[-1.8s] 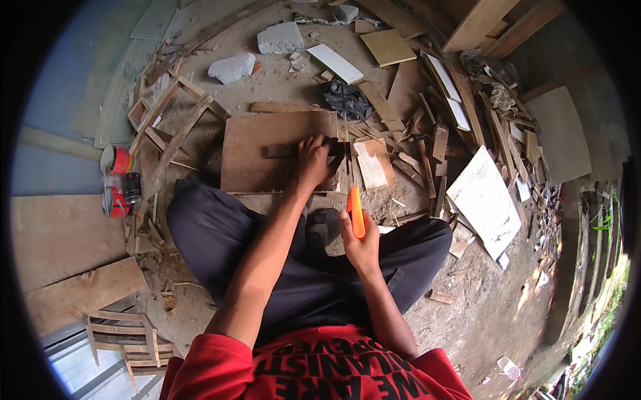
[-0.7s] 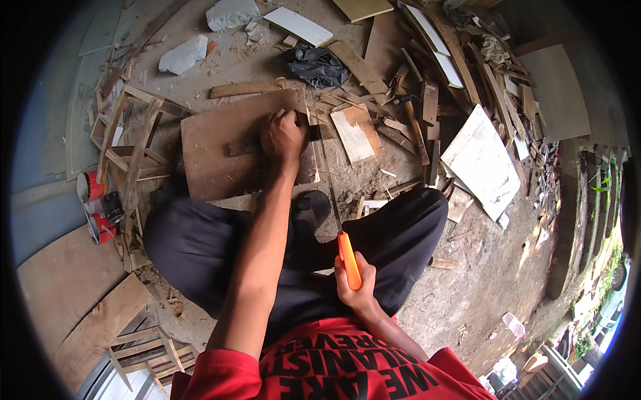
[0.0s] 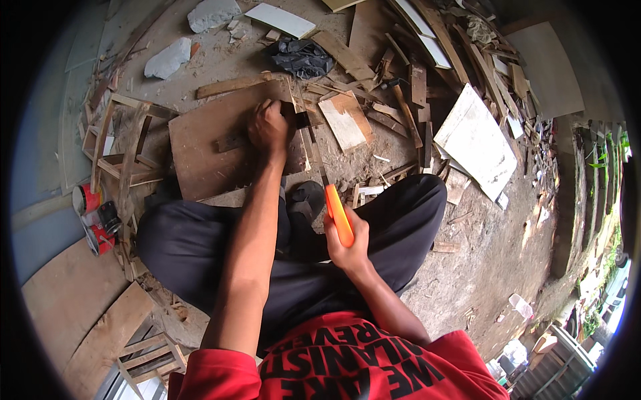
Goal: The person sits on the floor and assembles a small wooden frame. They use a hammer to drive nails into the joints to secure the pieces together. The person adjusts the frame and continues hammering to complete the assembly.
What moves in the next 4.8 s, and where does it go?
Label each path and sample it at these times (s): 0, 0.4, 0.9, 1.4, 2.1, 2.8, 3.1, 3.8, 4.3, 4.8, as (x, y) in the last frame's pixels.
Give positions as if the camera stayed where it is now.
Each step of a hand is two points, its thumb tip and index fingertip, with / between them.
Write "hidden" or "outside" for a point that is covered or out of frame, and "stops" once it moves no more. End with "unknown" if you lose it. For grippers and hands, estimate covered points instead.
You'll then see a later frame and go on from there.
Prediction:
hand saw with orange handle: (324, 178) (335, 197) (333, 190) (334, 191) (314, 130) (329, 189) (315, 137) (339, 202) (336, 204) (323, 147)
left hand: (281, 109)/(278, 110) (288, 105)/(284, 110) (288, 107)/(285, 109) (288, 109)/(285, 110) (284, 108)/(283, 111) (285, 109)/(283, 110) (281, 107)/(281, 110) (288, 102)/(282, 105) (288, 104)/(283, 108) (270, 98)/(273, 102)
right hand: (326, 221)/(330, 221) (343, 252)/(345, 254) (343, 244)/(344, 248) (344, 249)/(345, 251) (321, 174)/(323, 180) (333, 241)/(337, 245) (313, 178)/(317, 184) (349, 256)/(353, 261) (345, 255)/(347, 258) (322, 191)/(333, 190)

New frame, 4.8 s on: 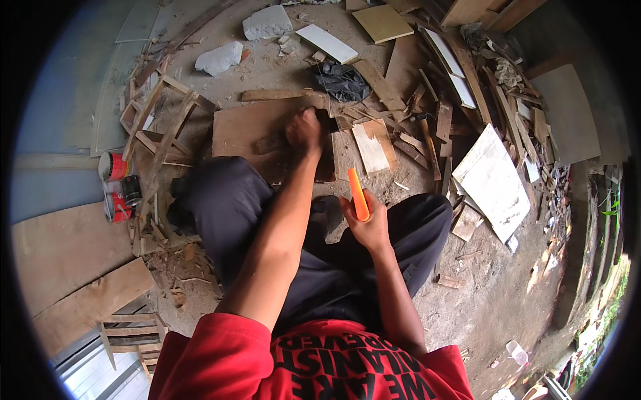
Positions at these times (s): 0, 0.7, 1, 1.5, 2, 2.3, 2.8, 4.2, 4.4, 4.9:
hand saw with orange handle: (350, 163) (354, 180) (360, 178) (355, 181) (359, 230) (354, 149) (358, 160) (366, 199) (353, 150) (353, 153)
short dark wooden slat: (296, 135) (297, 149) (308, 150) (309, 157) (306, 156) (306, 160) (313, 154) (306, 160) stops
left hand: (308, 114)/(310, 118) (310, 131)/(312, 135) (314, 117)/(307, 106) (325, 125)/(319, 111) (323, 125)/(320, 112) (341, 141)/(328, 115) (331, 130)/(324, 115) (336, 129)/(323, 107) (342, 134)/(325, 110) (332, 128)/(324, 105)
right hand: (343, 202)/(353, 203) (350, 213)/(354, 231) (354, 212)/(357, 228) (350, 222)/(356, 234) (360, 287)/(364, 300) (355, 185)/(357, 194) (350, 203)/(358, 204) (371, 264)/(375, 267) (351, 182)/(354, 189) (350, 190)/(351, 190)

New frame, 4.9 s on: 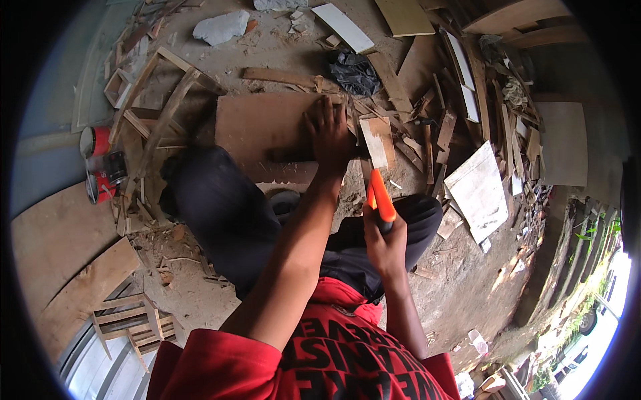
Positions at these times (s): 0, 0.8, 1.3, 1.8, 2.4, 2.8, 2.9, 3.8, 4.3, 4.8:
hand saw with orange handle: (374, 172) (363, 131) (380, 229) (372, 158) (372, 165) (365, 148) (372, 153) (380, 209) (374, 184) (383, 157)
left hand: (345, 127)/(341, 103) (347, 130)/(341, 107) (343, 126)/(340, 103) (349, 128)/(340, 105) (347, 128)/(341, 106) (347, 128)/(340, 104) (350, 128)/(344, 104) (350, 129)/(344, 105) (346, 124)/(342, 101) (353, 117)/(346, 95)
right hand: (366, 209)/(366, 206) (356, 162)/(357, 172) (377, 285)/(378, 289) (365, 194)/(368, 209) (366, 202)/(368, 210) (359, 187)/(362, 195) (364, 189)/(365, 199) (379, 256)/(379, 268) (369, 226)/(370, 240) (377, 201)/(377, 217)

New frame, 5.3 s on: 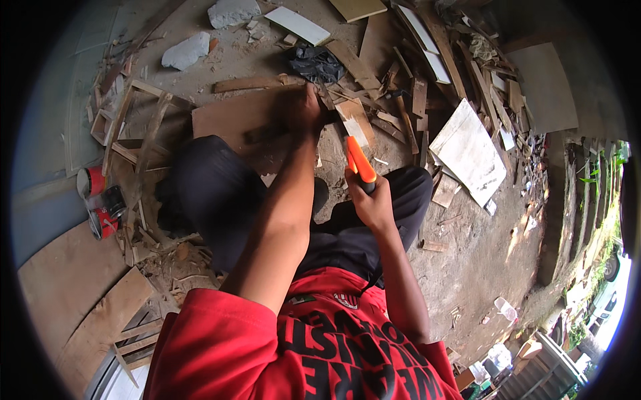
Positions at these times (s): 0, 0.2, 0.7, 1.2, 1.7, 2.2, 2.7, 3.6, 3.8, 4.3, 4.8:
hand saw with orange handle: (349, 138) (353, 158) (361, 157) (355, 156) (363, 199) (357, 180) (353, 180) (345, 194) (344, 157) (339, 140) (339, 123)
short dark wooden slat: (292, 126) (300, 141) (307, 143) (302, 138) (304, 146) (304, 124) (299, 120) (291, 134) stops
left hand: (310, 94)/(308, 93) (326, 114)/(322, 110) (324, 109)/(321, 100) (319, 107)/(317, 100) (328, 112)/(325, 109) (315, 108)/(309, 101) (310, 108)/(299, 90) (297, 107)/(276, 94) (298, 110)/(276, 98) stops
right hand: (346, 174)/(350, 188) (351, 188)/(354, 203) (363, 187)/(365, 193) (348, 192)/(351, 200) (371, 246)/(373, 254) (356, 227)/(360, 236) (353, 217)/(357, 236) (334, 245)/(353, 245) (340, 201)/(361, 208) (337, 158)/(346, 168) (347, 152)/(347, 166)

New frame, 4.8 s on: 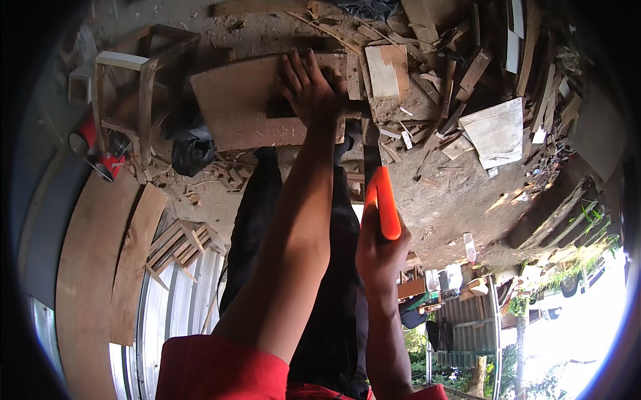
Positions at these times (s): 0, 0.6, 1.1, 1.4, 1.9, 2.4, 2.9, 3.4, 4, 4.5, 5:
hand saw with orange handle: (374, 162) (374, 182) (369, 200) (367, 174) (370, 198) (375, 135) (367, 216) (380, 156) (365, 230) (404, 100) (399, 103)
short dark wooden slat: (317, 109) (316, 109) (315, 109) (314, 110) (314, 108) (317, 108) (314, 109) (317, 107) (312, 105) (316, 107) (305, 117)
left hand: (334, 73)/(306, 52) (332, 72)/(305, 50) (330, 74)/(301, 50) (332, 74)/(303, 49) (330, 71)/(303, 49) (331, 70)/(304, 48) (327, 72)/(300, 49) (329, 73)/(302, 50) (322, 68)/(297, 47) (332, 107)/(320, 74) (299, 128)/(299, 108)
right hand: (369, 223)/(365, 225) (368, 223)/(367, 218) (353, 243)/(356, 242) (358, 229)/(357, 219) (366, 228)/(363, 232) (361, 182)/(359, 192) (357, 249)/(356, 241) (363, 205)/(360, 205) (346, 260)/(348, 268) (379, 148)/(390, 136) (330, 128)/(334, 96)

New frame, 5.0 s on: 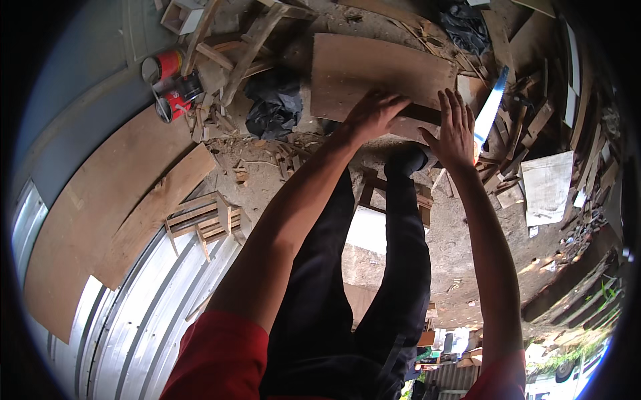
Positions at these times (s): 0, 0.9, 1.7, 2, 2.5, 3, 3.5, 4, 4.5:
short dark wooden slat: (409, 109) (382, 176) (428, 238) (443, 268) (452, 257) (392, 269) (395, 90) (388, 105) (400, 98)
wooden stool frame with white slats: (240, 35) (260, 19) (162, 89) (381, 182) (364, 135) stops
left hand: (400, 117)/(407, 99) outside/(290, 1) (171, 164)/(165, 164) (305, 209)/(286, 205) (312, 153)/(298, 150) (226, 169)/(238, 162) (280, 90)/(293, 89) (283, 88)/(286, 107) (282, 90)/(286, 108)
right hand: (427, 127)/(442, 96) (376, 192)/(390, 186) (403, 250)/(409, 256) (423, 274)/(421, 278) (430, 265)/(427, 269) (355, 302)/(362, 291) (383, 106)/(411, 115) (380, 131)/(403, 117) (375, 127)/(400, 113)

